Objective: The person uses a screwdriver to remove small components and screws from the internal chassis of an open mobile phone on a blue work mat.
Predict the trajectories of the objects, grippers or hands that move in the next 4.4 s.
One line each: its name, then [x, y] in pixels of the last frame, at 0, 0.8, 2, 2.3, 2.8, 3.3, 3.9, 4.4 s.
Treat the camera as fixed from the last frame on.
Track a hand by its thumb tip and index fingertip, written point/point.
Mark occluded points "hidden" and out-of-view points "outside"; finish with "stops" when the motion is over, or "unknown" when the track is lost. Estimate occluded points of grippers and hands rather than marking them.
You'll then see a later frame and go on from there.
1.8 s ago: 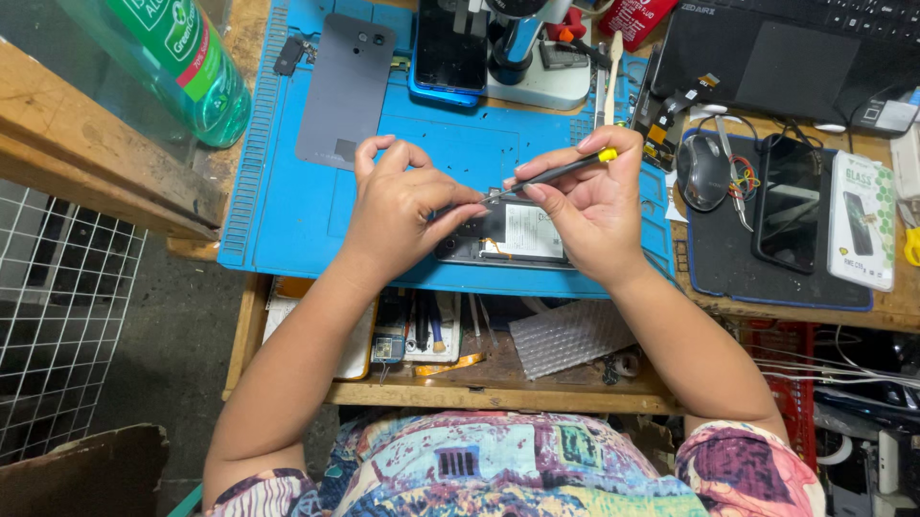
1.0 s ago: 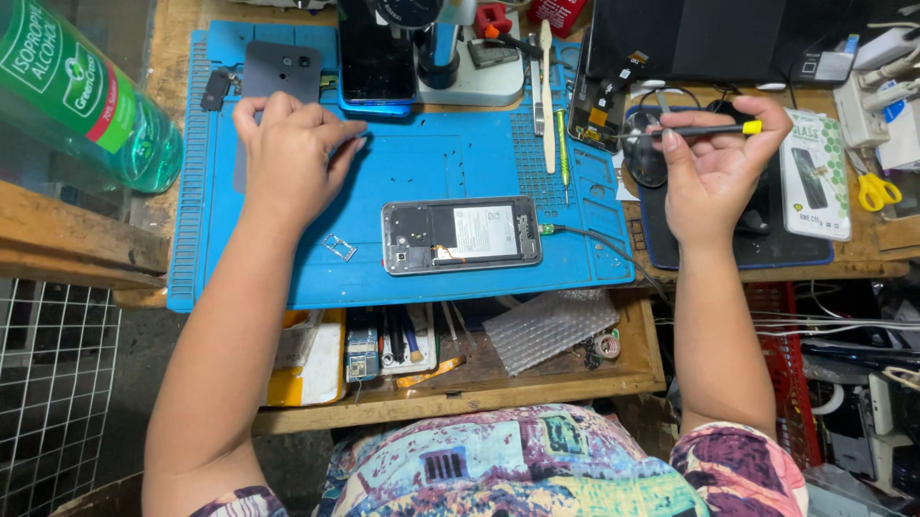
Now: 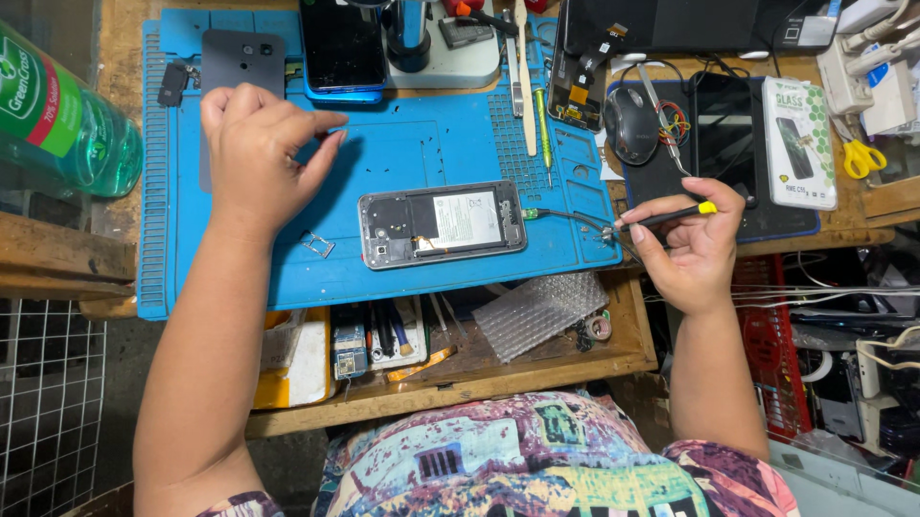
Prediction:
black precision screwdriver with yellow cap: [658, 218] [654, 196] [451, 186] [446, 187] [444, 189] [429, 201] [410, 218] [416, 194]
left hand: [336, 137]/[335, 127] [340, 144]/[339, 133] [402, 288]/[381, 193] [401, 287]/[379, 189] stops
right hand: [636, 228]/[687, 182] [627, 201]/[688, 175] [432, 189]/[456, 131] [426, 194]/[450, 138] [424, 196]/[448, 138] [418, 219]/[421, 173] [395, 243]/[391, 195] [415, 211]/[407, 168]

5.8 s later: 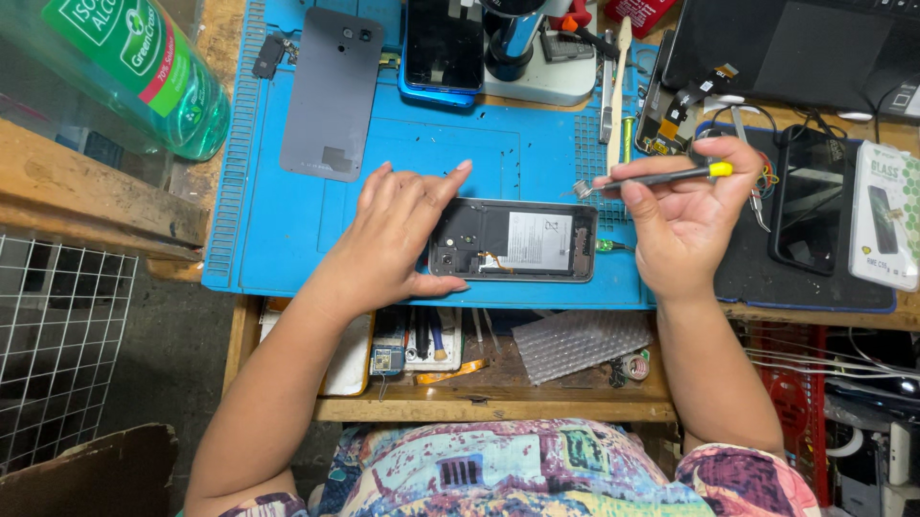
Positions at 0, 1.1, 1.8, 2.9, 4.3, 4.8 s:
black precision screwdriver with yellow cap: [650, 180] [672, 344] [804, 317] [717, 213] [575, 114] [577, 114]
left hand: [463, 290]/[461, 164] [576, 333]/[575, 317] [663, 273]/[656, 270] [463, 289]/[465, 189] [460, 292]/[450, 187] [458, 292]/[450, 189]
right hand: [630, 185]/[695, 158] [643, 332]/[723, 335] [789, 301]/[866, 325] [703, 210]/[775, 192] [556, 126]/[592, 71] [552, 121]/[592, 66]

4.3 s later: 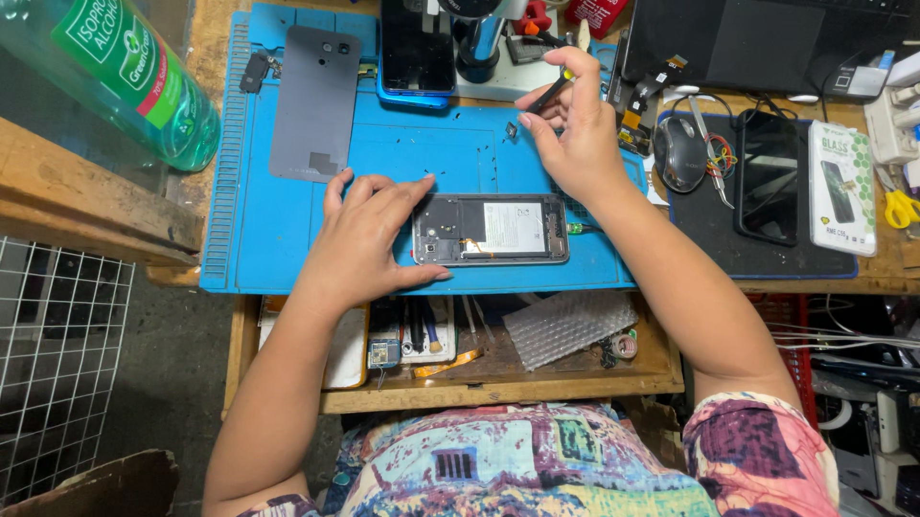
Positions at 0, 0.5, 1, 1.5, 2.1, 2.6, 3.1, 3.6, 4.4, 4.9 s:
black precision screwdriver with yellow cap: [542, 102] [544, 102] [605, 132] [600, 165] [598, 164] [601, 163] [603, 165] [585, 174] [579, 166] [586, 166]
right hand: [525, 116]/[553, 59] [520, 111]/[553, 54] [580, 143]/[635, 94] [585, 164]/[626, 126] [581, 162]/[621, 124] [584, 159]/[626, 124] [585, 164]/[628, 124] [569, 184]/[597, 137] [549, 187]/[584, 131] [571, 169]/[593, 138]

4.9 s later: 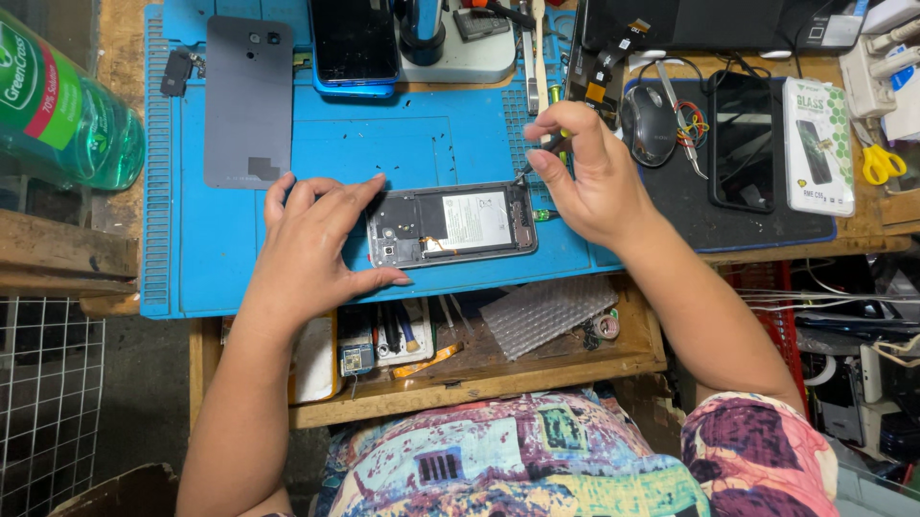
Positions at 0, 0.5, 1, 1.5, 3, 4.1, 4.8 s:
black precision screwdriver with yellow cap: [543, 155] [542, 159] [548, 156] [545, 159] [542, 134] [582, 148] [584, 151]
left hand: [407, 287]/[378, 180] [408, 288]/[380, 182] [409, 294]/[378, 171] [410, 294]/[371, 163] [409, 295]/[370, 165] [413, 292]/[374, 154] [407, 294]/[367, 165]
right hand: [529, 158]/[547, 125] [520, 179]/[549, 138] [527, 175]/[553, 129] [525, 175]/[551, 128] [519, 149]/[558, 104] [562, 145]/[604, 109] [561, 151]/[606, 110]

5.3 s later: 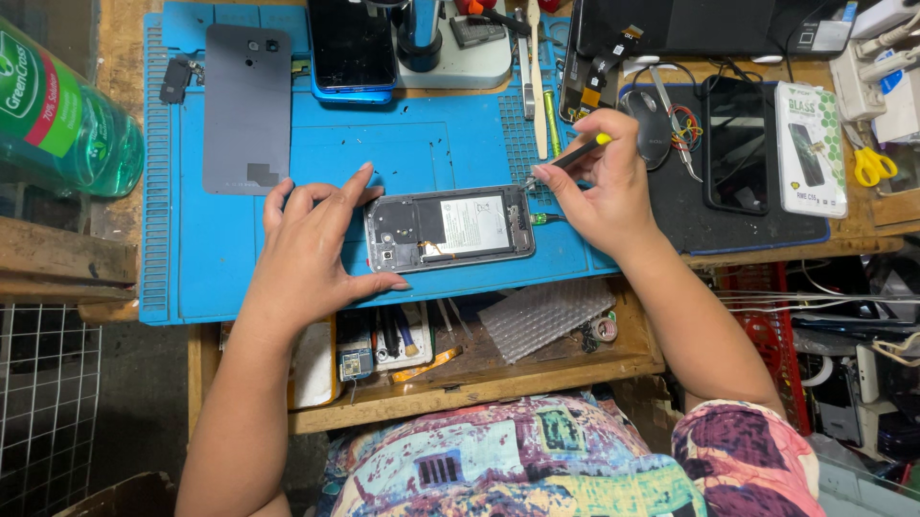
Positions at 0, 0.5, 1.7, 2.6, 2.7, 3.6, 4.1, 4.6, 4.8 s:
black precision screwdriver with yellow cap: [565, 161] [558, 164] [550, 156] [546, 159] [547, 158] [546, 162] stops
right hand: [541, 171]/[582, 127] [537, 173]/[574, 132] [534, 157]/[553, 122] [519, 174]/[535, 133] [514, 178]/[543, 129] [515, 180]/[552, 126] [522, 172]/[544, 131] [528, 175]/[550, 134] [523, 181]/[547, 129]

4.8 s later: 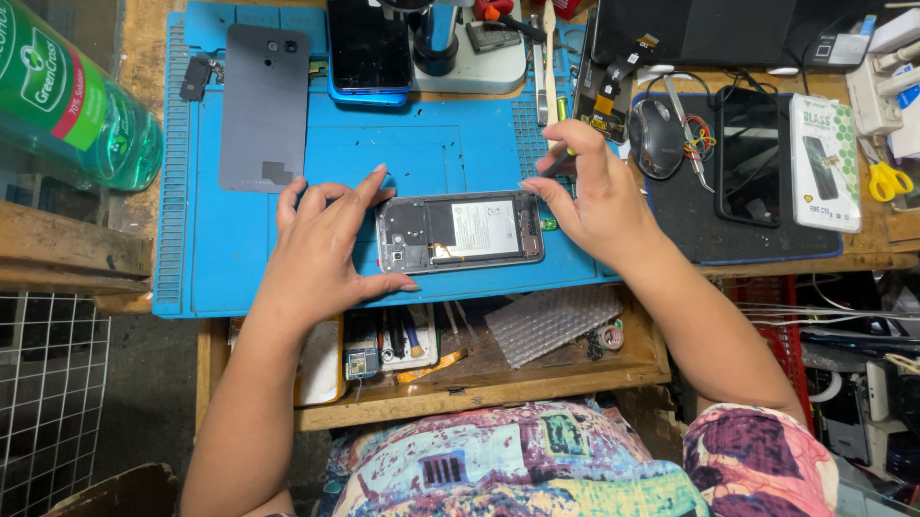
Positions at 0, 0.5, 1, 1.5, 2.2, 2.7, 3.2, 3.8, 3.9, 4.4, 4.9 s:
black precision screwdriver with yellow cap: [552, 168] [532, 121] [442, 126] [405, 134] [595, 172] [575, 177] stops
left hand: [411, 295]/[378, 169] [412, 294]/[378, 167] [411, 295]/[377, 169] [411, 293]/[377, 166] [411, 292]/[377, 165] [409, 293]/[375, 168] [410, 295]/[374, 169] [508, 293]/[500, 198] [517, 289]/[510, 201] [520, 276]/[508, 203] [518, 276]/[507, 195]
right hand: [529, 183]/[554, 131] [509, 141]/[545, 94] [429, 143]/[440, 95] [384, 145]/[388, 89] [573, 166]/[624, 129] [554, 174]/[598, 133] [561, 183]/[601, 145] [560, 191]/[603, 149] stops

